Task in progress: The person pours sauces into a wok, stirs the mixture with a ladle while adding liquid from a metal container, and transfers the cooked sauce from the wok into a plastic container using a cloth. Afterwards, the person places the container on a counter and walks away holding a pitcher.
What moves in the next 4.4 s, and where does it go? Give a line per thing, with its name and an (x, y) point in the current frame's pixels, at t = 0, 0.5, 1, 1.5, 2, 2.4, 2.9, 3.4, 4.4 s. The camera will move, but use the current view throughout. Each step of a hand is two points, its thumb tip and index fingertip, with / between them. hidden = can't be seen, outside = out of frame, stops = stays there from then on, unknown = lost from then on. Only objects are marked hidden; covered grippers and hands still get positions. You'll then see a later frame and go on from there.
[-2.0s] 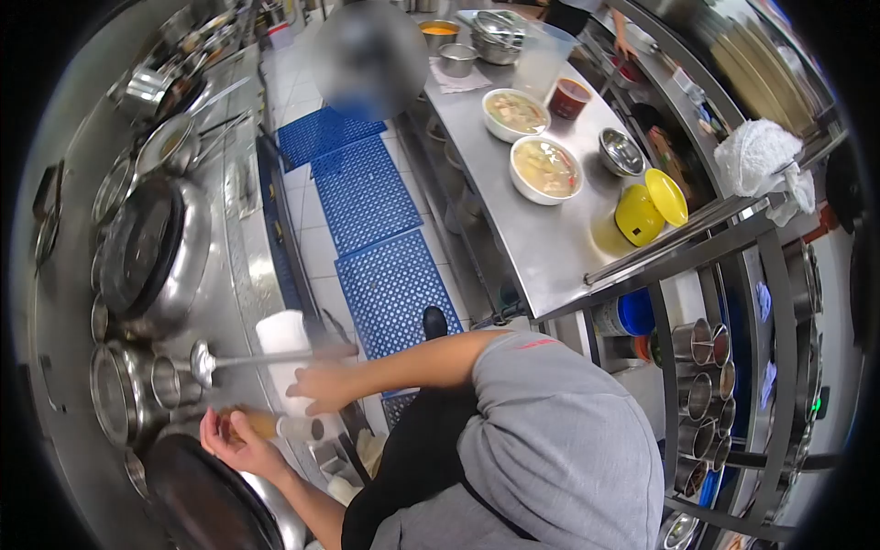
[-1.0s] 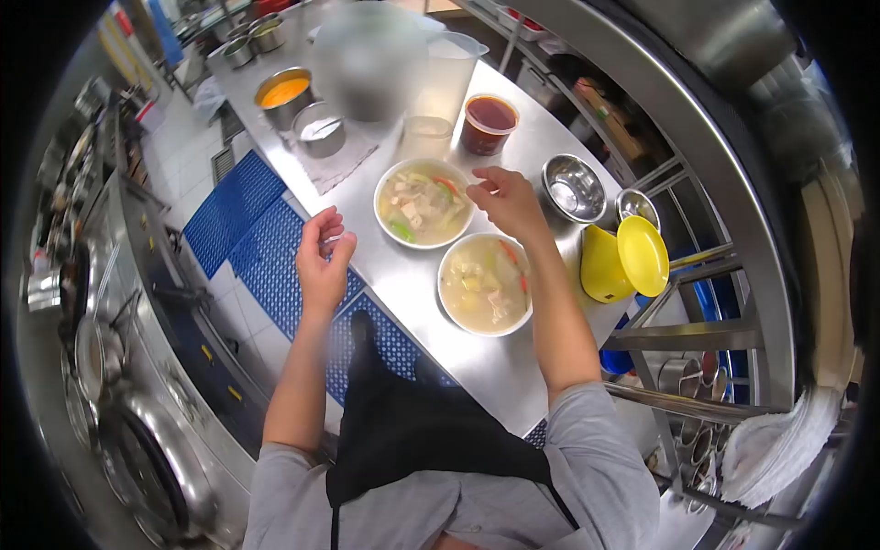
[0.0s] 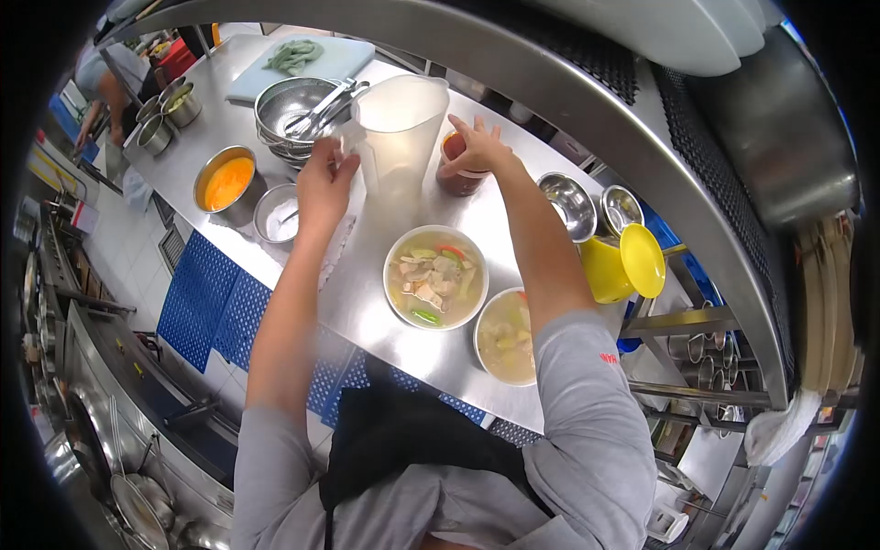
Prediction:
white bowl of soup with green vegetable: (435, 276) (435, 276) (436, 278) (443, 250) (450, 204) (454, 178) (459, 156) stops
white bowl of soup with carrot: (512, 335) (512, 335) (512, 335) (512, 335) (512, 335) (512, 335) (520, 336) (516, 334) (416, 243)
clear plastic pitcher: (399, 137) (372, 153) (372, 153) (372, 153) (372, 153) (372, 153) (372, 153) (372, 153) (267, 258)
plastic tub for red sauce: (462, 164) (471, 170) (496, 204) (518, 225) stops
left hand: (354, 159)/(338, 149) (386, 310)/(339, 277) (444, 333)/(379, 288) (452, 302)/(393, 257) (460, 250)/(401, 208) (464, 219)/(406, 182) (465, 196)/(410, 156) (393, 221)/(358, 200) (199, 317)/(197, 302)
right hand: (447, 177)/(450, 118) (460, 182)/(461, 136) (481, 218)/(490, 167) (499, 240)/(515, 189) (514, 243)/(536, 195) (561, 368)/(580, 338) (528, 392)/(565, 341) (524, 388)/(560, 340) (431, 297)/(466, 246)

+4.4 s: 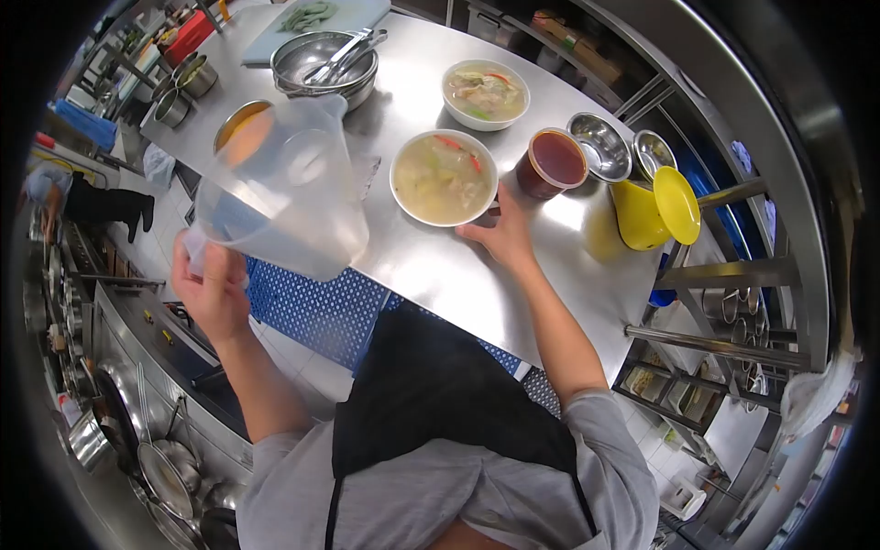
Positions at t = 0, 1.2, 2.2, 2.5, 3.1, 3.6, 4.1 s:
white bowl of soup with carrot: (443, 177) (415, 139) (415, 139) hidden hidden hidden hidden
clear plastic pitcher: (286, 190) (384, 179) (447, 201) stops
plastic tub for red sauce: (551, 164) (548, 165) (554, 252) (570, 315) stops
left hand: (211, 246)/(211, 234) (343, 245)/(328, 236) (451, 355)/(404, 346) (518, 456)/(497, 444) outside outside outside
right hand: (460, 231)/(495, 180) (526, 157)/(559, 122) (545, 287)/(555, 210) (555, 338)/(558, 306) (502, 517)/(484, 511) outside outside

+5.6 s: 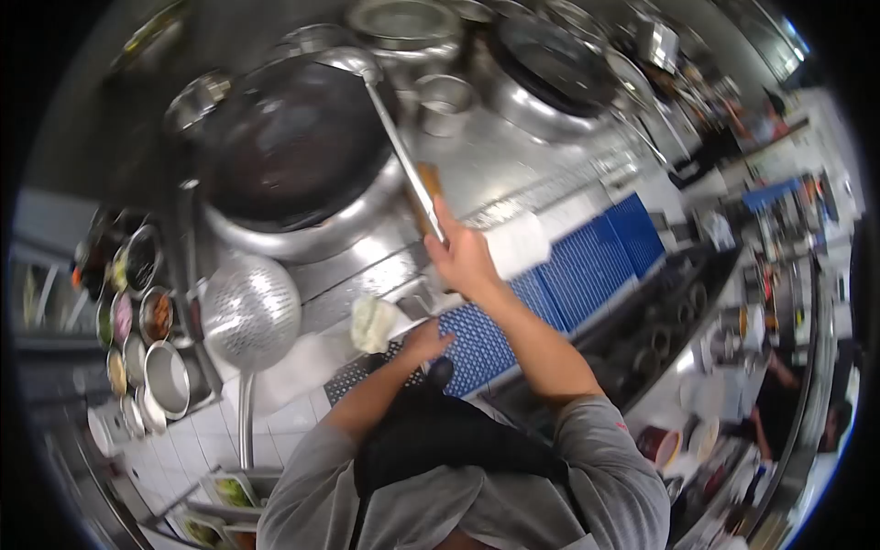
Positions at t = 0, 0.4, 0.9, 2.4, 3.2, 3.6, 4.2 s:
long steel ladle with wooden grip: (395, 140) (490, 223) (494, 235) stops
plastic tub for red sauce: (659, 446) (659, 446) (659, 446) (648, 394) (367, 167) (307, 149) (304, 156)
left hand: (456, 337)/(439, 320) (451, 328)/(434, 302) (447, 323)/(434, 284) (617, 407)/(643, 369) (359, 213)/(324, 166) (299, 171)/(292, 165) (295, 169)/(294, 166)
right hand: (431, 240)/(440, 199) (504, 308)/(515, 270) (627, 412)/(638, 426) (627, 401)/(664, 398) (373, 201)/(389, 123) (308, 164)/(312, 126) (296, 145)/(315, 133)

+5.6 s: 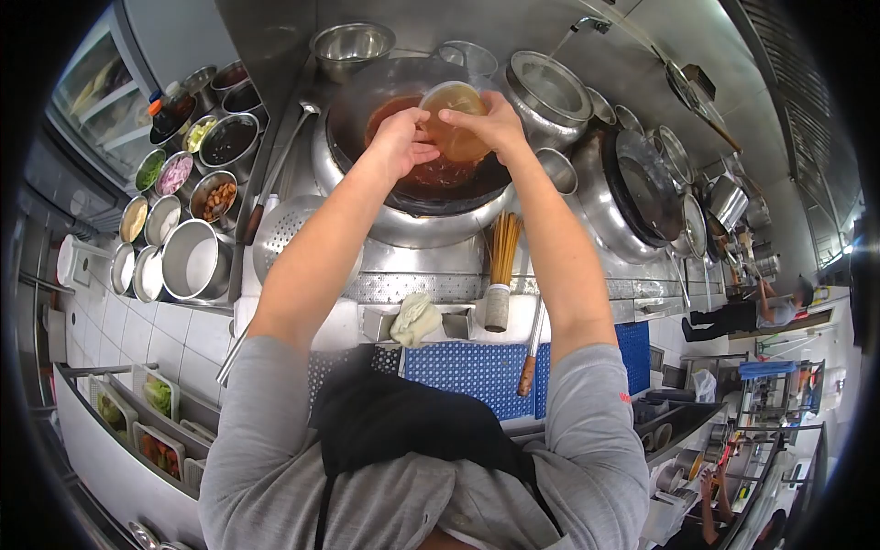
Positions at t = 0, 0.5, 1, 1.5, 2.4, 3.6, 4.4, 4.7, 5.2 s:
long steel ladle with wooden grip: (542, 300) (542, 300) (542, 300) (542, 300) (542, 300) (542, 300) (553, 285) (581, 226) (571, 117)
plastic tub for red sauce: (455, 121) (449, 79) (453, 90) (451, 101) (534, 186) (596, 535) hidden hidden hidden
left hand: (425, 111)/(429, 121) (435, 194)/(432, 175) (447, 210)/(434, 210) (442, 240)/(443, 204) (491, 214)/(485, 183) (504, 416)/(508, 411) (198, 273)/(193, 255) (190, 274)/(180, 256) (196, 313)/(177, 298)
right hand: (444, 116)/(487, 99) (451, 105)/(458, 54) (459, 122)/(459, 67) (453, 126)/(460, 78) (535, 216)/(539, 190) (591, 472)/(598, 468) (530, 346)/(532, 345) (557, 271)/(559, 272) (566, 139)/(567, 144)

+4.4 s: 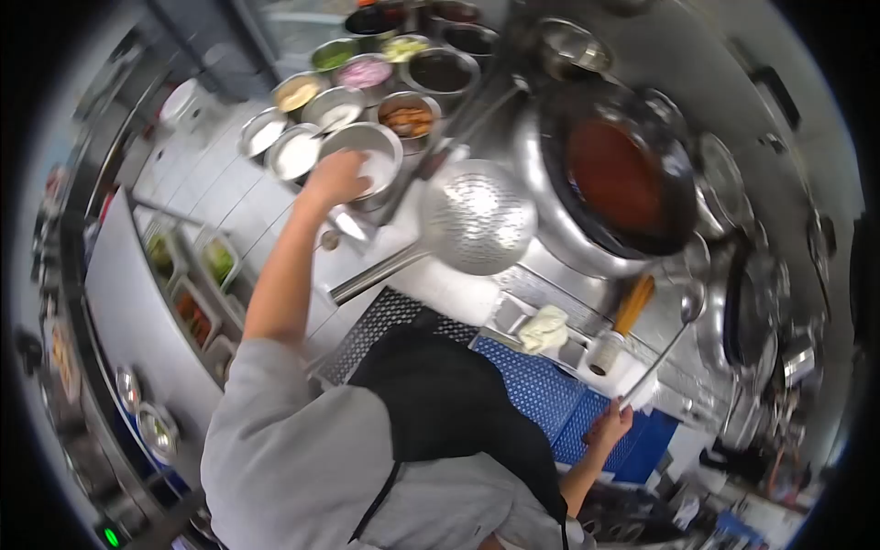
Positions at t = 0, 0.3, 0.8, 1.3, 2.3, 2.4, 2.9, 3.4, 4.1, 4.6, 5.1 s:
long steel ladle with wooden grip: (657, 357) (708, 324) (733, 223) (729, 221) (429, 215) (426, 210) (552, 220) (660, 264) (707, 334) (708, 316) (708, 334)
steel pot of white slurry: (363, 162) (363, 162) (363, 162) (363, 162) (363, 162) (359, 168) (348, 160) (482, 215) stops
left hand: (362, 180)/(362, 159) (353, 176)/(349, 154) (340, 217)/(324, 193) (343, 205)/(331, 184) (322, 167)/(317, 150) (328, 188)/(318, 172) (348, 214)/(332, 201) (465, 261)/(453, 245) (477, 246)/(507, 211) stops
right hand: (615, 399)/(616, 399) (679, 352)/(679, 353) (726, 242)/(725, 247) (748, 259)/(732, 240) (459, 325)/(461, 274) (460, 325)/(465, 274) (551, 347)/(552, 301) (635, 365)/(639, 324) (679, 387)/(684, 367) (686, 371)/(686, 351) (678, 382)/(682, 369)

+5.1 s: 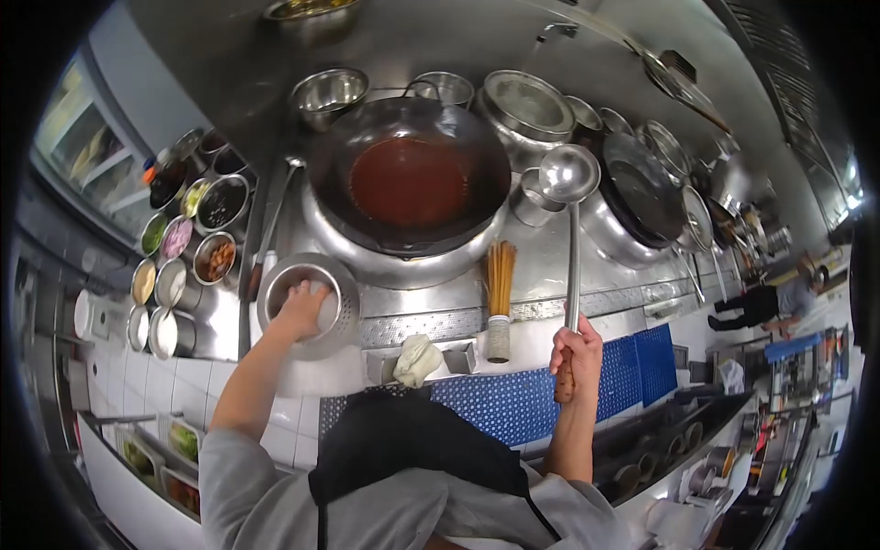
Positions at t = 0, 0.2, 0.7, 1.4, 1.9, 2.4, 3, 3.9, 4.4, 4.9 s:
long steel ladle with wooden grip: (573, 258) (567, 256) (562, 244) (548, 140) (471, 258) (362, 342) (433, 258) (458, 236) (415, 227) (453, 258)
left hand: (318, 329)/(326, 290) (316, 329)/(330, 286) (312, 325)/(334, 302) (320, 329)/(327, 286) (321, 330)/(330, 290) (318, 313)/(319, 299) (316, 330)/(333, 295) (323, 325)/(315, 291) (319, 330)/(329, 295) (318, 310)/(324, 302)
right hand: (563, 329)/(562, 312) (558, 322)/(559, 315) (553, 307)/(553, 300) (549, 157)/(545, 159) (532, 333)/(488, 309) (421, 446)/(415, 398) (464, 360)/(459, 319) (472, 286)/(472, 283) (435, 277)/(432, 264) (468, 309)/(480, 273)

